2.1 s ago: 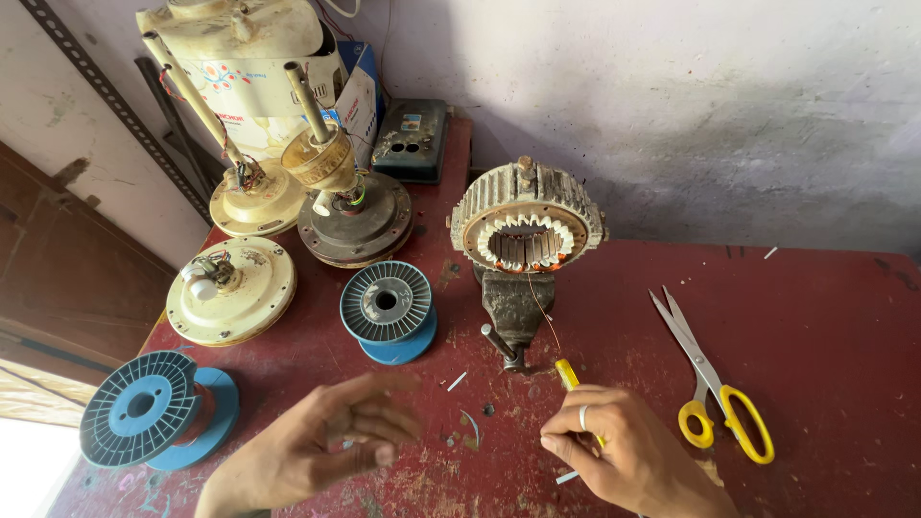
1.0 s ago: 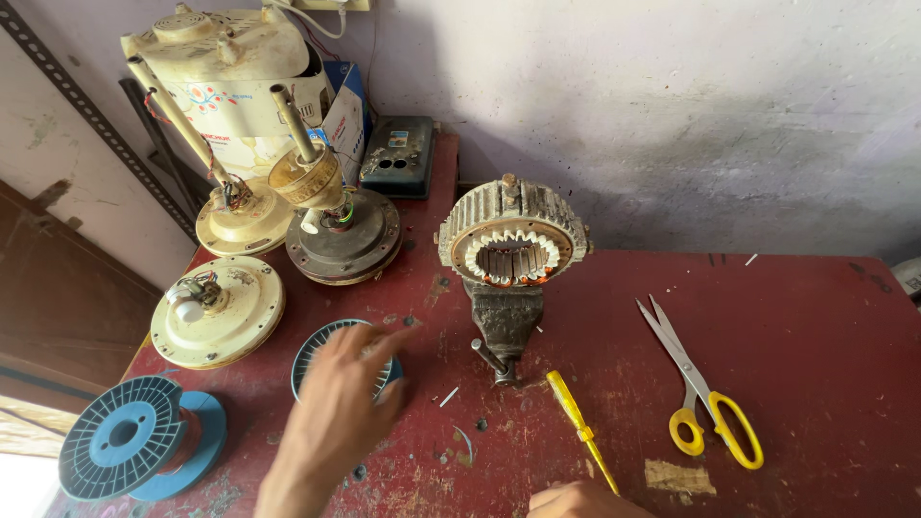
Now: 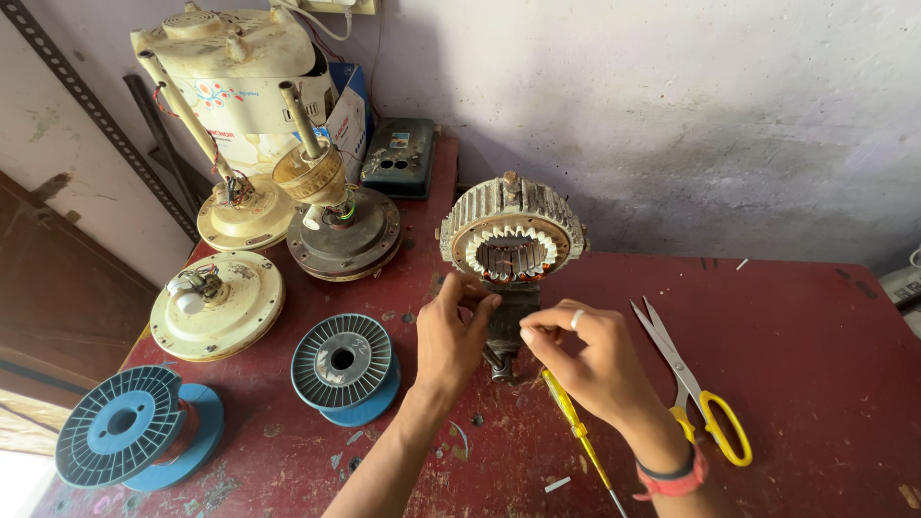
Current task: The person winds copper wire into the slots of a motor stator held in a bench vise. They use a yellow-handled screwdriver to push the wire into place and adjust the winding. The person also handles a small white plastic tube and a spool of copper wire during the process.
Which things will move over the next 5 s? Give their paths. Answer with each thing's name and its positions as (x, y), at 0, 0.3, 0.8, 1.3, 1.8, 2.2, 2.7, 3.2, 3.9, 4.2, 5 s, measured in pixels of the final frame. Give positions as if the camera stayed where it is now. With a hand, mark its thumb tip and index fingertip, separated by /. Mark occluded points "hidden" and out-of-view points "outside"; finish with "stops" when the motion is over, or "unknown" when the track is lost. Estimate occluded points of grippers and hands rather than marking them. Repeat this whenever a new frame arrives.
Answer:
thin copper wire strand: (509, 309) (510, 291) (479, 283) (487, 275) (484, 284) (491, 280) (502, 327) (522, 341) (524, 360) (521, 366) (526, 370)
left hand: (495, 296)/(479, 287) (424, 251)/(426, 250) (424, 159)/(478, 192) (440, 181)/(492, 214) (455, 191)/(487, 206) (458, 198)/(484, 209) (465, 214)/(488, 215) (470, 218)/(492, 219) (448, 253)/(487, 225) (448, 274)/(478, 207) (490, 280)/(497, 226)
right hand: (525, 331)/(524, 324) (510, 306)/(517, 292) (473, 290)/(483, 289) (480, 271)/(489, 280) (476, 281)/(486, 281) (476, 302)/(486, 280) (520, 350)/(498, 343) (520, 395)/(501, 404) (517, 450)/(503, 457) (515, 461)/(504, 470) (511, 475)/(508, 493)

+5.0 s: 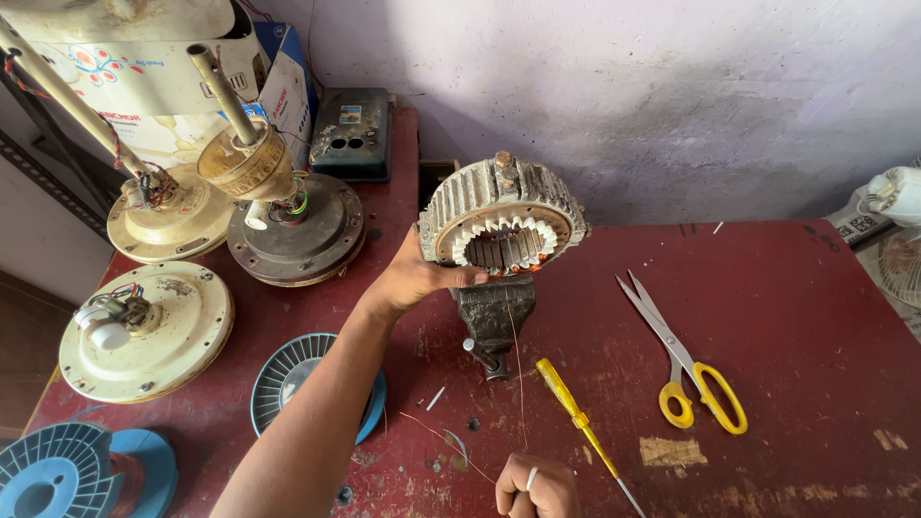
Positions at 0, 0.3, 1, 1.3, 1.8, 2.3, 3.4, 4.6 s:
thin copper wire strand: (518, 367) (516, 369) (512, 309) (507, 300) (511, 354) (500, 321) (500, 321) (497, 298)
left hand: (482, 282)/(482, 218) (481, 288)/(483, 223) (480, 286)/(480, 224) (482, 288)/(480, 228) (482, 289)/(480, 226) (480, 288)/(476, 219) (477, 297)/(483, 253) (466, 344)/(470, 307)
right hand: (518, 484)/(518, 505) (515, 486)/(518, 510) (588, 395)/(587, 379) (503, 305)/(509, 293) (514, 433)/(506, 440) (528, 322)/(566, 273) (508, 287)/(504, 241) (508, 321)/(514, 313)

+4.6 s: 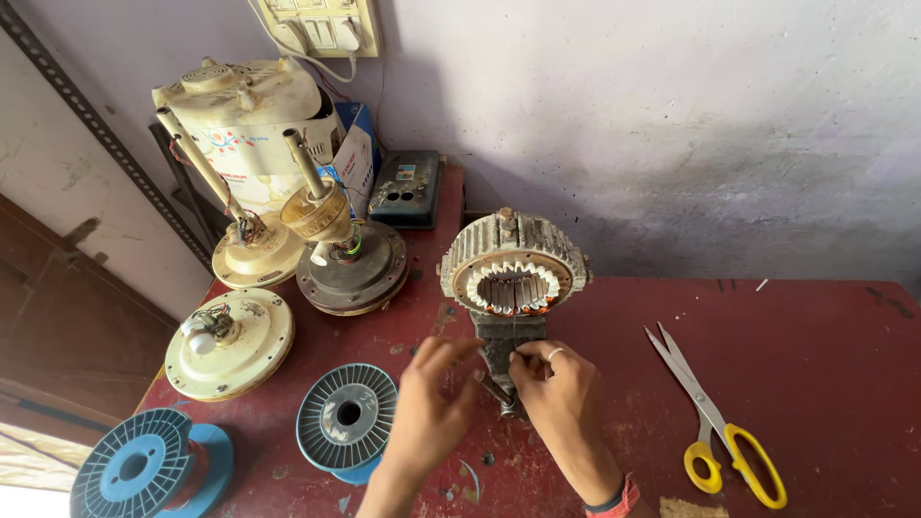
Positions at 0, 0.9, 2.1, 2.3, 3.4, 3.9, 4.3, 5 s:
thin copper wire strand: (514, 337) (508, 325) (500, 315) (502, 316) (500, 320) (504, 314) (508, 316) (518, 345)
left hand: (472, 373)/(477, 340) (493, 338)/(493, 332) (443, 221)/(497, 248) (446, 222)/(496, 253) (449, 238)/(485, 253) (454, 241)/(486, 246) (463, 248)/(491, 247) (457, 262)/(485, 259)
right hand: (517, 358)/(523, 351) (533, 336)/(531, 322) (500, 295)/(498, 275) (501, 301)/(503, 277) (489, 328)/(490, 310) (488, 329)/(507, 292) (500, 336)/(508, 303) (512, 367)/(509, 358)

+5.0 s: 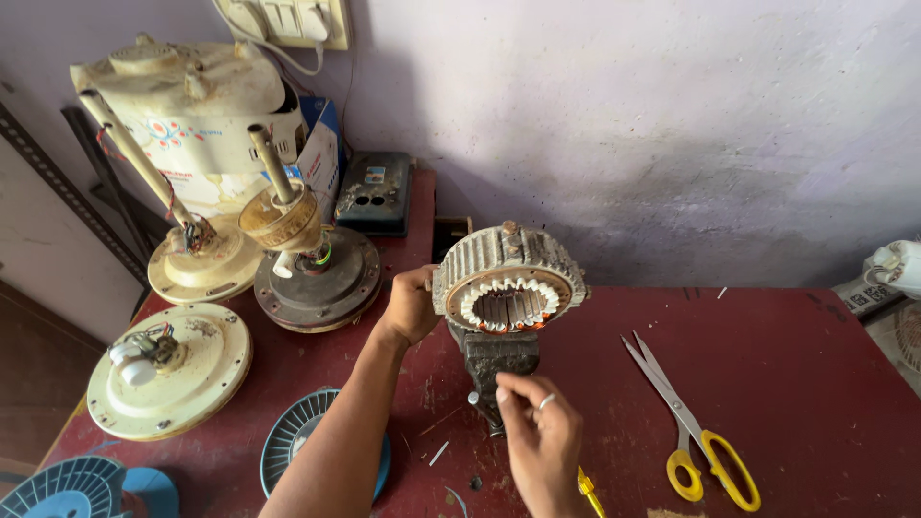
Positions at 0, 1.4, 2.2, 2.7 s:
thin copper wire strand: (502, 364) (486, 345) (495, 373) (495, 373)
left hand: (439, 279)/(469, 275) (488, 332)/(462, 278) (486, 341)/(469, 297) (477, 341)/(466, 303)
right hand: (504, 391)/(500, 381) (494, 356)/(490, 337) (522, 332)/(525, 277) (506, 360)/(504, 309)

